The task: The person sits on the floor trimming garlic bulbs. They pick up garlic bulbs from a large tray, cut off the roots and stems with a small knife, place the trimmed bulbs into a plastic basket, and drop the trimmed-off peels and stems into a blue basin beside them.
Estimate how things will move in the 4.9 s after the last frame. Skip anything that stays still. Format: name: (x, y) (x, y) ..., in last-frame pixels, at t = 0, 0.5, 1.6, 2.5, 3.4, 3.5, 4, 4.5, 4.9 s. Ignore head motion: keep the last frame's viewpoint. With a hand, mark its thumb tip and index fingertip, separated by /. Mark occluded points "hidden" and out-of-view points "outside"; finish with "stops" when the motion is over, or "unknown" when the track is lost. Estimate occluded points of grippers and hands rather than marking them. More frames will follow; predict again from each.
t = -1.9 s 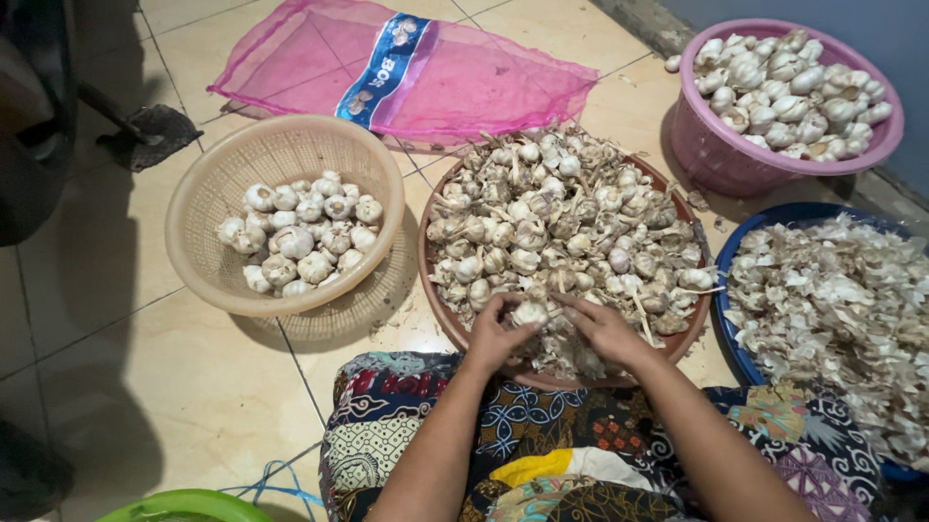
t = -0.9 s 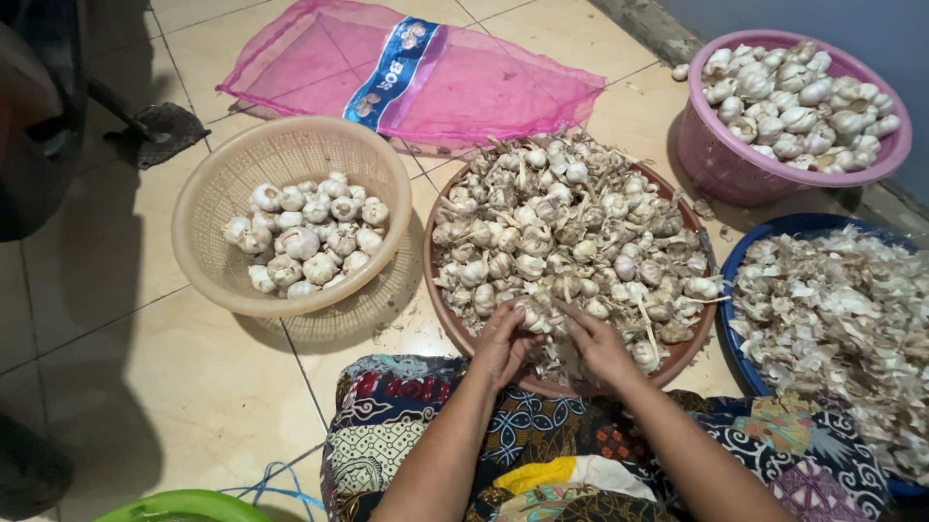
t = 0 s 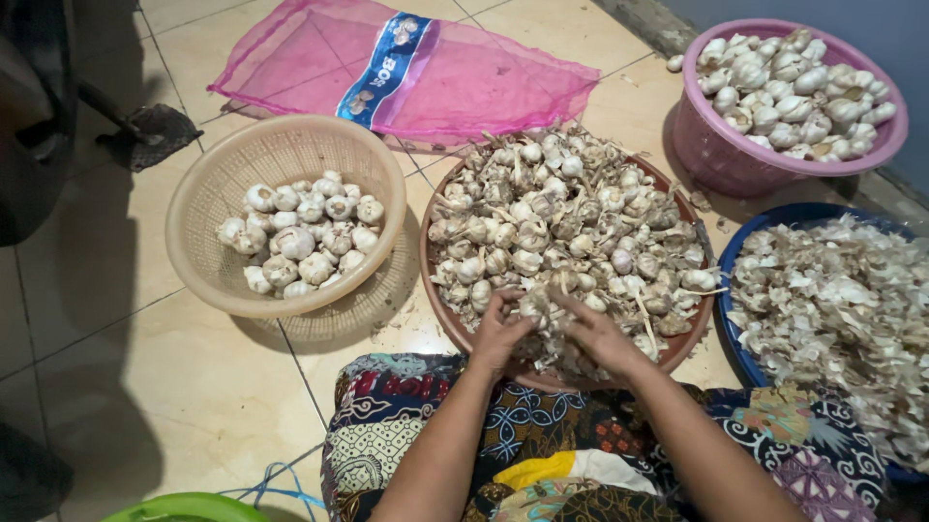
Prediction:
small knife with green handle: hidden hidden hidden hidden (591, 293) (594, 297) (575, 306) stops
garlic bulb: (528, 310) (545, 323) (537, 318) (544, 317) (325, 212) stops
garlic bulb: hidden hidden hidden hidden hidden (467, 290) (484, 298) (526, 308) (535, 325)
left hand: (534, 322)/(522, 298) (545, 329)/(537, 309) (529, 309)/(538, 299) (541, 319)/(541, 303) (481, 283)/(469, 261) (486, 296)/(484, 279) (485, 300)/(478, 276) (537, 304)/(533, 293) (541, 314)/(531, 305)
right hand: (560, 325)/(551, 302) (562, 305)/(552, 291) (566, 304)/(560, 282) (554, 306)/(550, 291) (578, 292)/(568, 297) (583, 300)/(570, 305) (555, 325)/(558, 306) (547, 325)/(553, 286) (548, 297)/(544, 298)

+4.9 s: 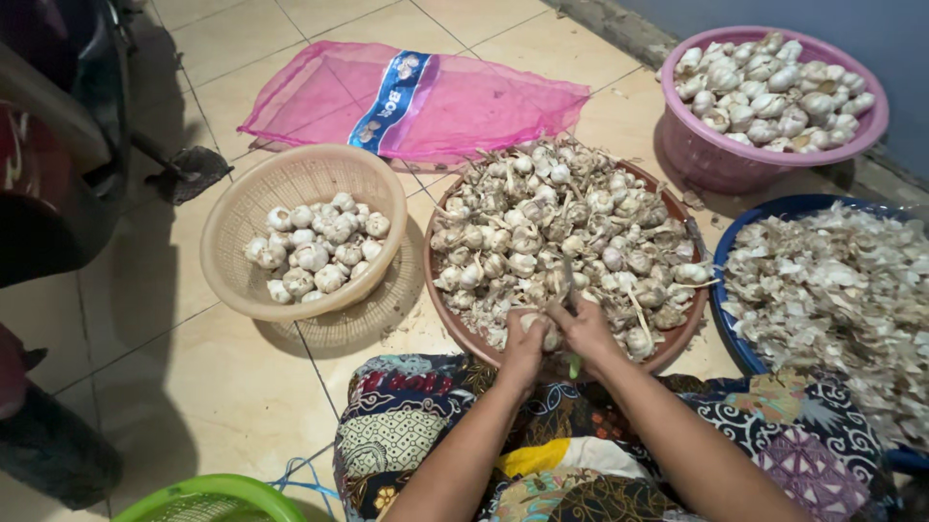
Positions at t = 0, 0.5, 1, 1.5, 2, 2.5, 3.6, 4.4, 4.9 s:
small knife with green handle: (570, 307) (549, 329) (564, 311) (590, 293) (578, 311) hidden hidden hidden hidden
garlic bulb: (540, 329) (542, 338) (545, 329) (528, 314) (542, 332) (532, 320) (528, 322) (537, 331) (546, 340)
left hand: (545, 318)/(535, 310) (532, 321)/(534, 317) (555, 333)/(544, 320) (517, 309)/(523, 296) (533, 309)/(536, 319) (546, 329)/(528, 308) (530, 328)/(528, 310) (542, 342)/(531, 316) (550, 349)/(539, 325)
right hand: (549, 300)/(546, 302) (554, 333)/(542, 311) (552, 299)/(550, 306) (568, 298)/(581, 278) (557, 315)/(561, 304) (569, 324)/(558, 298) (566, 320)/(555, 299) (566, 322)/(559, 299) (560, 323)/(561, 310)

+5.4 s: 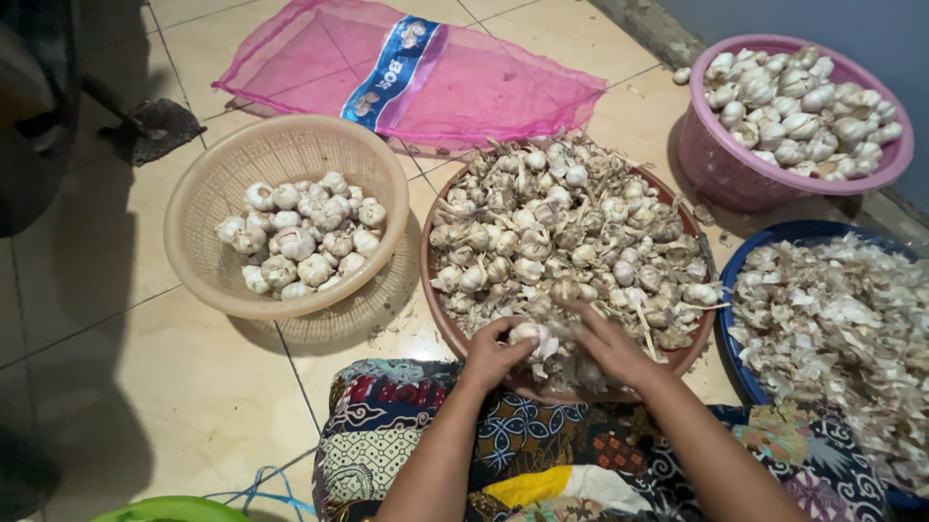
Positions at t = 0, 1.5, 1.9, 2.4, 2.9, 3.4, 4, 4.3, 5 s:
left hand: (535, 343)/(528, 325) (521, 322)/(521, 325) (523, 322)/(518, 322) (533, 327)/(526, 325) (518, 319)/(530, 319) (521, 319)/(526, 319) (507, 315)/(516, 321) (519, 320)/(528, 322) (524, 344)/(519, 313)
right hand: (567, 333)/(563, 307) (549, 338)/(556, 325) (552, 334)/(559, 319) (551, 329)/(558, 314) (547, 328)/(552, 318) (552, 317)/(560, 307) (565, 328)/(565, 317) (545, 335)/(550, 326) (562, 335)/(550, 308)

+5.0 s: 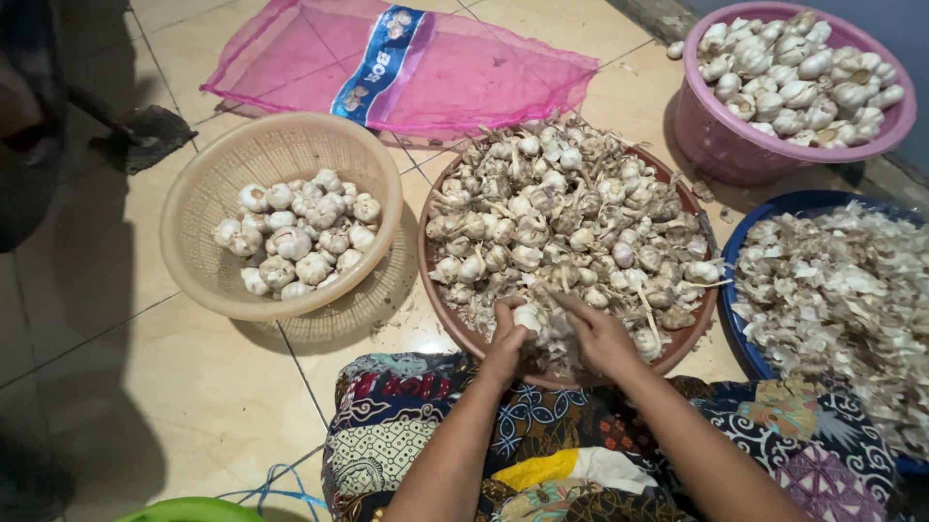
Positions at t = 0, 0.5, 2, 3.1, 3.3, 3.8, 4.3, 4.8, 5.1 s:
garlic bulb: (528, 319) (525, 316) (267, 221) stops
garlic bulb: (472, 268) (472, 268) (481, 281) (536, 309) (534, 314) (543, 317) (547, 310) (525, 316) (526, 317)
left hand: (526, 330)/(519, 300) (527, 331)/(516, 299) (495, 289)/(474, 264) (535, 313)/(530, 297) (541, 312)/(531, 295) (554, 327)/(536, 297) (549, 316)/(541, 293) (515, 299)/(518, 301) (511, 295)/(517, 304)
right hand: (563, 319)/(550, 293) (559, 322)/(547, 301) (554, 316)/(549, 304) (559, 313)/(546, 293) (559, 314)/(553, 297) (555, 285)/(545, 297) (566, 271)/(555, 282) (529, 318)/(536, 310) (527, 324)/(536, 311)

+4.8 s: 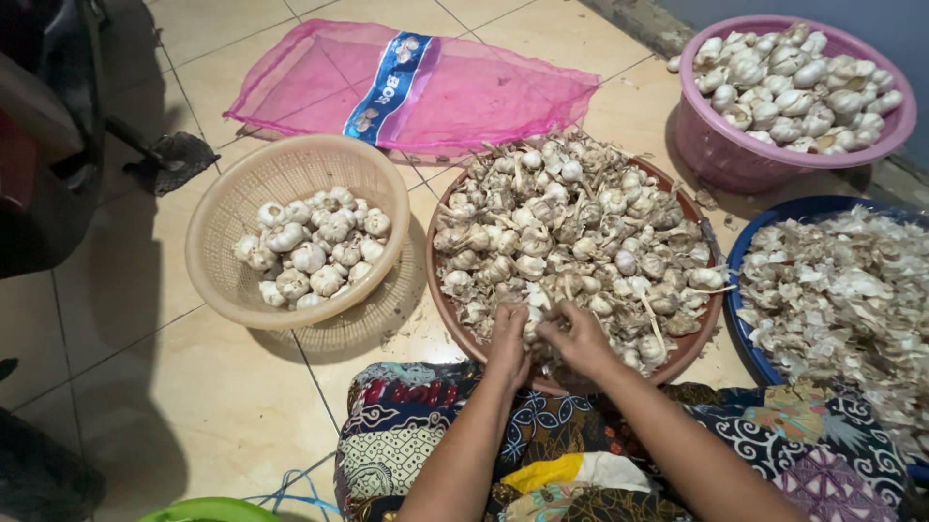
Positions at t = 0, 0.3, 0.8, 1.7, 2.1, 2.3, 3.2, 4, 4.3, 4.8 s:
small knife with green handle: (564, 309) (556, 314) (567, 320) (568, 329) (587, 306) (577, 309) (582, 305) hidden hidden hidden
garlic bulb: (533, 325) (533, 325) (536, 316) (542, 325) (548, 315) (553, 325) (557, 328) (551, 321) stops
left hand: (523, 309)/(526, 311) (518, 305)/(525, 314) (534, 308)/(527, 311) (531, 308)/(522, 300) (567, 326)/(546, 298) (565, 340)/(547, 313) (570, 345)/(547, 316) (556, 331)/(543, 311) (562, 340)/(540, 309) (557, 334)/(538, 306)
right hand: (536, 327)/(543, 319) (534, 332)/(543, 320) (544, 326)/(550, 305) (537, 340)/(554, 318) (565, 302)/(563, 303) (552, 316)/(567, 291) (565, 321)/(560, 305) (576, 317)/(567, 298) stops

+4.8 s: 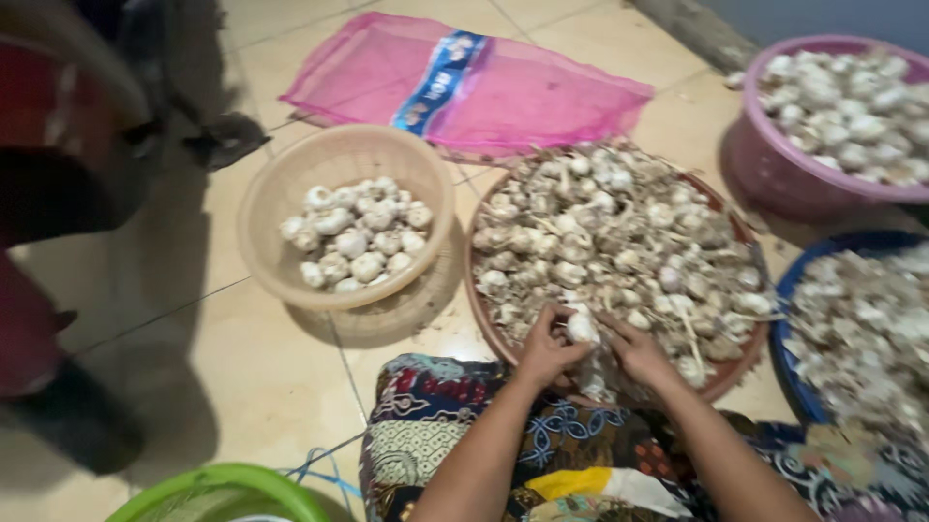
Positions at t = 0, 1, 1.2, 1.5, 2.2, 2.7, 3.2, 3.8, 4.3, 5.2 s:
small knife with green handle: hidden (550, 295) (504, 295) (522, 303) (546, 303) (572, 318) (544, 303) (515, 316) (518, 320) (523, 316)
garlic bulb: (581, 328) (352, 246) stops
handful of garlic peels: hidden (596, 369) (580, 351) (581, 336) (648, 318) (714, 331) outside hidden hidden hidden
left hand: (588, 344)/(571, 313) (557, 321)/(549, 309) (516, 314)/(508, 308) (531, 323)/(524, 316) (562, 323)/(563, 319) (581, 344)/(582, 332) (559, 333)/(560, 325) (533, 338)/(532, 331) (537, 339)/(535, 334) (541, 333)/(540, 328)
right hand: (605, 333)/(594, 310) (592, 313)/(603, 276) (559, 378)/(557, 323) (563, 367)/(554, 344) (646, 289)/(640, 283) (707, 301)/(698, 304) (880, 305)/outside (635, 351)/(633, 346) (587, 351)/(579, 332) (570, 404)/(565, 382)

